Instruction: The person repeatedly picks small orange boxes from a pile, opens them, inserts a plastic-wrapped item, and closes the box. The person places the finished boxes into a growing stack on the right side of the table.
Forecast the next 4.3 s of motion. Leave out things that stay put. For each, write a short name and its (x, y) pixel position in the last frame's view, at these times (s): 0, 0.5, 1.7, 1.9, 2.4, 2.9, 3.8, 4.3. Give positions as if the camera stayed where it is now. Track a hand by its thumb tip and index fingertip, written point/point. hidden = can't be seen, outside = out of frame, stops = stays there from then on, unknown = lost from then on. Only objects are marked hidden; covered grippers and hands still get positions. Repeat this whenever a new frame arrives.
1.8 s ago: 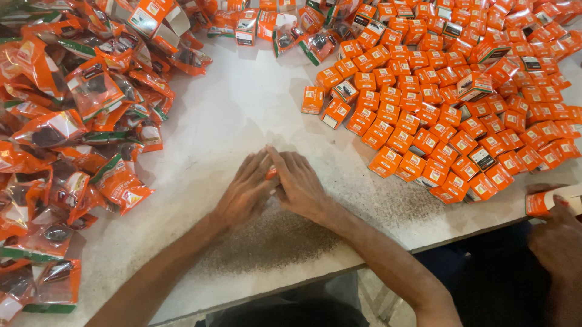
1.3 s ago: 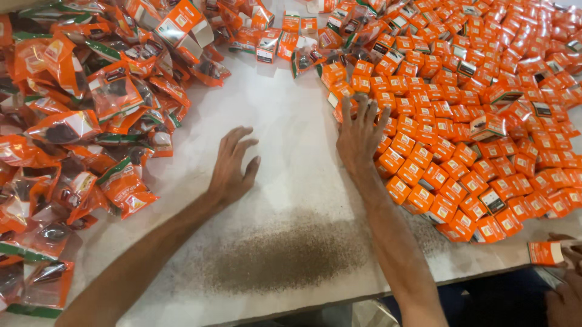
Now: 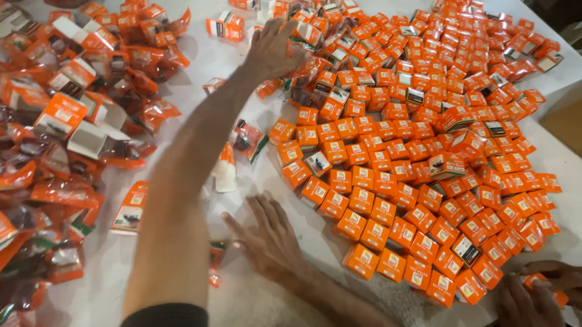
small orange box: (225, 166) (225, 166) (262, 266) (252, 292) (242, 321) (236, 318) outside outside
orange plastic-wrapped item: (216, 261) (216, 261) (203, 279) outside (237, 323) (239, 324) hidden hidden
small orange box: (307, 36) (300, 88) (234, 171) stops
left hand: (313, 56)/(296, 17) (277, 98)/(270, 74) (211, 267)/(212, 252) (203, 319)/(192, 308) outside/(247, 319) (241, 298)/(242, 290) outside/(247, 320) outside
right hand: (384, 262)/(384, 248) (262, 243)/(260, 222) (264, 289)/(271, 262) (260, 306)/(262, 276) outside/(250, 303) outside/(256, 296) (260, 320)/(265, 301) outside/(260, 287)

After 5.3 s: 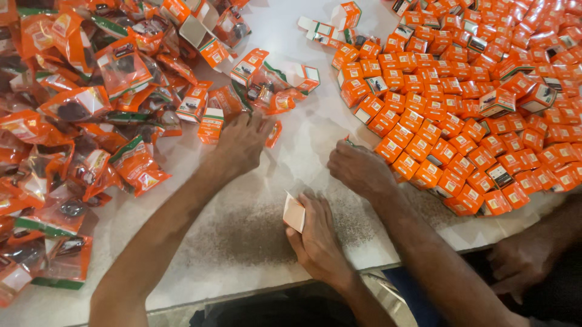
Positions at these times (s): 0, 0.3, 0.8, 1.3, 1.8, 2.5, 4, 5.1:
small orange box: (294, 213) (299, 211) (302, 214) (298, 212) (297, 210) (295, 213) (375, 166) (375, 166)
small orange box: (248, 66) (248, 66) (248, 66) (248, 66) (248, 66) (248, 66) (267, 82) (316, 212)
orange plastic-wrapped item: (270, 133) (267, 183) (299, 228) (293, 213) hidden hidden hidden hidden
orange plastic-wrapped item: (283, 100) (283, 100) (283, 100) (283, 100) (283, 100) (283, 100) (283, 100) (297, 203)
orange plastic-wrapped item: (268, 82) (268, 82) (268, 82) (268, 82) (268, 82) (268, 82) (287, 82) (275, 87)
left hand: (256, 142)/(268, 117) (261, 193)/(270, 174) (287, 225)/(300, 210) (298, 217)/(297, 196) (295, 206)/(294, 204) (294, 207)/(294, 204) (272, 91)/(261, 71) (279, 218)/(286, 205)
right hand: (289, 229)/(301, 196) (292, 231)/(305, 204) (303, 225)/(308, 205) (293, 233)/(308, 206) (298, 230)/(304, 205) (299, 231)/(301, 209) (326, 208)/(349, 180) (307, 227)/(314, 200)

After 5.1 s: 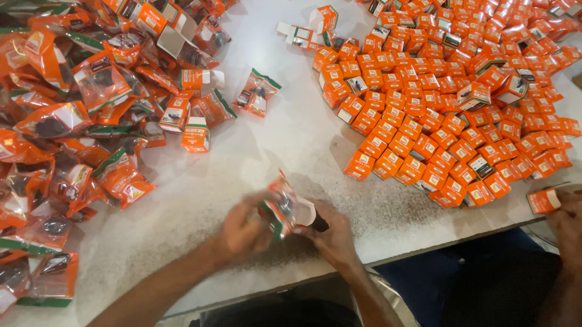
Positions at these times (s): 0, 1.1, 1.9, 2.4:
small orange box: (304, 213) (295, 204) (295, 210) (299, 212)
orange plastic-wrapped item: (280, 205) (294, 209) hidden hidden
left hand: (268, 222)/(273, 208) (293, 200)/(289, 197) (292, 223)/(299, 203) (293, 234)/(288, 224)
right hand: (297, 229)/(302, 201) (296, 222)/(308, 195) (299, 224)/(306, 206) (298, 219)/(311, 188)

